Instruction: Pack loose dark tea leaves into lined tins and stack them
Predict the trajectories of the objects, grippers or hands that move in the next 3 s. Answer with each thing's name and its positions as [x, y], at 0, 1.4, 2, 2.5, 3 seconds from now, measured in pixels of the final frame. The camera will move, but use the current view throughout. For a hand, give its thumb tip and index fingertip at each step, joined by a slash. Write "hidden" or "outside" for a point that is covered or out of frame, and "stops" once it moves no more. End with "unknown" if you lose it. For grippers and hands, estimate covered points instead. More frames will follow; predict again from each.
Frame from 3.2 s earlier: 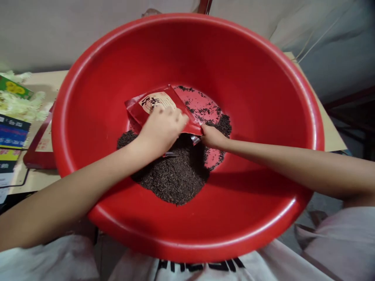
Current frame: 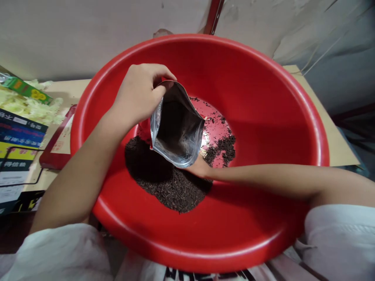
red foil-lined tea pouch: [173, 125] [179, 133] [177, 128] stops
left hand: [167, 85]/[177, 84] [165, 105]/[181, 101] [166, 95]/[176, 89] stops
right hand: [174, 168]/[174, 150] [163, 130]/[166, 129] unknown

